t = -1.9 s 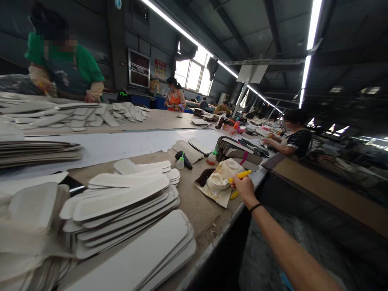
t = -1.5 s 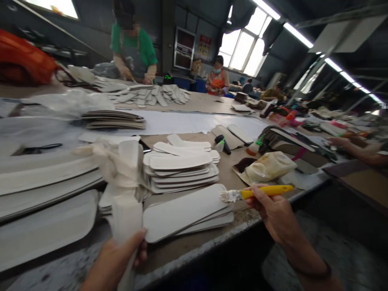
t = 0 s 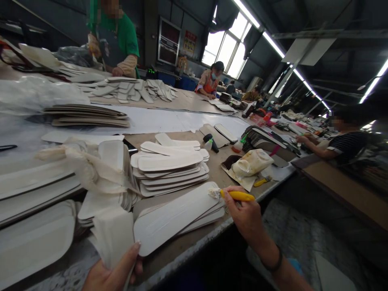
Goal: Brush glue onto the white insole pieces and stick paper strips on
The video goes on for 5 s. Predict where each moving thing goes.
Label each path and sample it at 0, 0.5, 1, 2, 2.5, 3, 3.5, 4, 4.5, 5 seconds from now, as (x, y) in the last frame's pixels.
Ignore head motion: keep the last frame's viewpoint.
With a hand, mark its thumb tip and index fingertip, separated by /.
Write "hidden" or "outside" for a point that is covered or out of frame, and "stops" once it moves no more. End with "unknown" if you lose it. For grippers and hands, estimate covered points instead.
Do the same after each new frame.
yellow-handled glue brush: (232, 195) (225, 211) (194, 218) hidden hidden (158, 247) (177, 240) (199, 228) (169, 202) (164, 204)
bundle of white paper strips: hidden hidden (116, 246) (120, 236) (112, 259) outside (125, 288) (118, 261) (113, 240) (117, 232)
thin white paper strip: hidden hidden hidden hidden hidden hidden (153, 263) (188, 256) (197, 223) (195, 222)
right hand: (227, 192)/(225, 193) (215, 209)/(210, 206) (187, 217)/(186, 217) unknown

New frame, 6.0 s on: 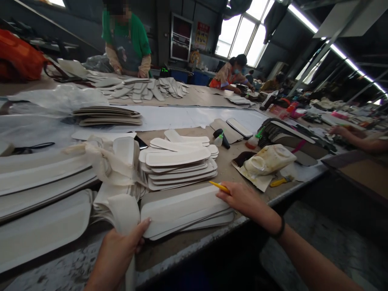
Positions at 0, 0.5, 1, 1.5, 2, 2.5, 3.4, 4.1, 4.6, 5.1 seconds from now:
yellow-handled glue brush: (222, 188) (218, 189) (239, 192) (231, 185) (228, 183) (245, 197) (248, 215) (245, 224) (239, 217) (234, 211)
bundle of white paper strips: (124, 218) (125, 217) (123, 216) (121, 216) (95, 228) (103, 230) (95, 241) (101, 243) (104, 228) (103, 224)
white insole piece: (185, 210) (185, 210) (185, 212) (182, 200) (171, 197) (181, 212) (188, 220) (180, 227) (180, 216) (181, 212)
thin white paper strip: (186, 209) (183, 210) (183, 211) (182, 198) (172, 195) (181, 208) (190, 216) (180, 226) (181, 216) (181, 212)
right hand: (220, 193)/(222, 196) (219, 196)/(221, 197) (233, 193)/(236, 197) (225, 186)/(224, 189) (224, 182)/(224, 188) (223, 188)/(231, 201) (226, 205)/(234, 214) (229, 212)/(230, 220) (220, 208)/(226, 218) (218, 202)/(225, 216)

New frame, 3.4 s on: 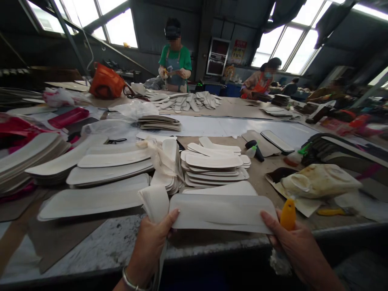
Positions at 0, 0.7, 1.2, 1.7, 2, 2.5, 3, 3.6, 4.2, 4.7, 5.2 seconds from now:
yellow-handled glue brush: (286, 227) (282, 234) (274, 227) (268, 220) (266, 191) (264, 168) (217, 196) (259, 195) (261, 205) (225, 204) (230, 200)
bundle of white paper strips: (156, 208) (160, 210) (162, 200) (160, 198) (161, 186) (162, 196) (170, 204) (165, 200) (168, 199) stops
white insole piece: (222, 213) (215, 218) (214, 210) (214, 207) (211, 188) (206, 162) stops
thin white paper strip: (222, 213) (214, 219) (213, 211) (214, 208) (211, 189) (206, 162) stops
left hand: (180, 207)/(174, 216) (182, 215)/(174, 219) (174, 197)/(174, 216) (180, 200)/(172, 206) (172, 181)/(175, 194) (184, 195)/(178, 201) (188, 203)/(181, 202) (187, 205)/(180, 207) unknown
right hand: (260, 211)/(268, 223) (263, 216)/(263, 228) (253, 213)/(259, 227) (251, 206)/(258, 223) (248, 181)/(257, 198) (253, 153)/(248, 165) (212, 188)/(214, 193) (250, 190)/(251, 194) (250, 200)/(244, 192) (221, 198)/(215, 201) (220, 196)/(219, 199)

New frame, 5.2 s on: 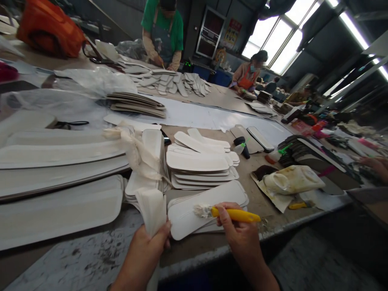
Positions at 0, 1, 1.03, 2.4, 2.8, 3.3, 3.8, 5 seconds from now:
yellow-handled glue brush: (227, 213) (226, 235) (225, 238) (218, 259) (213, 244) (204, 241) (213, 243) (191, 202)
bundle of white paper strips: (152, 213) (151, 212) (151, 213) (164, 262) (167, 249) (148, 246) (150, 257) (152, 216)
thin white paper strip: hidden hidden hidden (183, 253) (185, 244) (187, 261) (202, 267) (211, 225)
left hand: (172, 220)/(168, 242) (174, 220)/(167, 236) (174, 220)/(167, 232) (198, 266)/(196, 248) (198, 261)/(191, 239) (187, 248)/(178, 244) (180, 262)/(173, 259) (177, 218)/(169, 228)
right hand: (217, 209)/(214, 210) (218, 232)/(212, 225) (218, 234)/(213, 227) (196, 259)/(195, 255) (196, 247)/(193, 242) (187, 244)/(196, 245) (196, 256)/(202, 253) (189, 212)/(190, 209)

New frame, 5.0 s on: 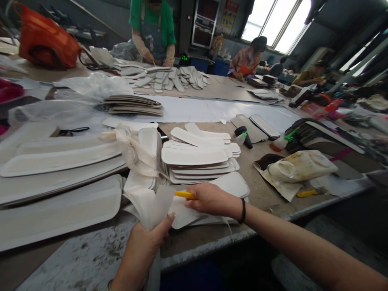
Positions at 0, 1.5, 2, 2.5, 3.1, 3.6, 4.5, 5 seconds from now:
yellow-handled glue brush: (189, 196) (228, 184) (261, 185) (265, 195) (265, 215) (249, 151) (261, 171) (269, 177)
bundle of white paper strips: (150, 210) (146, 206) (146, 205) (140, 215) (140, 231) (126, 182) (155, 185) (167, 189)
white insole piece: (208, 200) (208, 200) (208, 205) (212, 213) (209, 229) (199, 156) (205, 207) (215, 217)
thin white paper strip: (209, 217) (199, 206) (202, 205) (210, 209) (206, 222) (198, 158) (201, 201) (209, 208)
left hand: (174, 211)/(169, 221) (167, 216)/(159, 226) (169, 215)/(158, 226) (164, 215)/(160, 226) (163, 227)/(160, 233) (156, 178)/(152, 182) (171, 200)/(162, 207) (177, 207)/(166, 215)
right hand: (188, 205)/(190, 202) (232, 188)/(234, 188) (252, 182)/(250, 187) (245, 193)/(255, 206) (249, 205)/(252, 212) (234, 143)/(239, 155) (241, 168)/(247, 178) (249, 176)/(251, 185)

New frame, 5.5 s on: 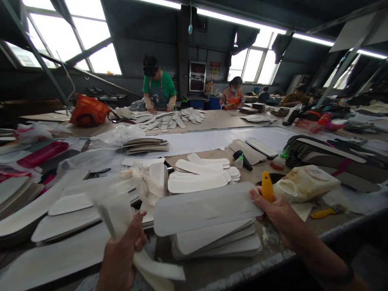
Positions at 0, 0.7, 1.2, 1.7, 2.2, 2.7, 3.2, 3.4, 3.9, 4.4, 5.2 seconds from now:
yellow-handled glue brush: (269, 199) (230, 233) (211, 243) (202, 274) (203, 267) (206, 253) (202, 249) (201, 249) (224, 219) (266, 261) (270, 255)
bundle of white paper strips: (120, 222) (151, 279) (155, 289) (153, 261) (150, 262) (145, 256) (146, 254) (151, 248) (149, 259) (159, 283) (140, 260)
white insole piece: (208, 209) (188, 254) (191, 271) (185, 263) (184, 264) (184, 267) (187, 269) (190, 269) (189, 270) (191, 258) (204, 268)
thin white paper strip: (208, 209) (187, 255) (189, 272) (183, 265) (182, 266) (182, 269) (184, 271) (188, 271) (186, 272) (189, 259) (203, 268)
left hand: (148, 213)/(150, 215) (175, 236)/(172, 229) (184, 257)/(188, 241) (181, 249)/(184, 239) (180, 251)/(183, 243) (181, 252)/(182, 244) (185, 254)/(185, 250) (187, 255)/(187, 252) (184, 252)/(189, 242) (173, 237)/(170, 239) (164, 244)/(166, 241)
right hand: (247, 191)/(252, 200) (219, 227)/(212, 224) (195, 245)/(198, 245) (202, 254)/(185, 239) (203, 258)/(184, 252) (201, 251)/(184, 243) (193, 251)/(187, 255) (192, 250)/(191, 256) (213, 220)/(212, 223) (251, 266)/(243, 252) (249, 257)/(254, 270)

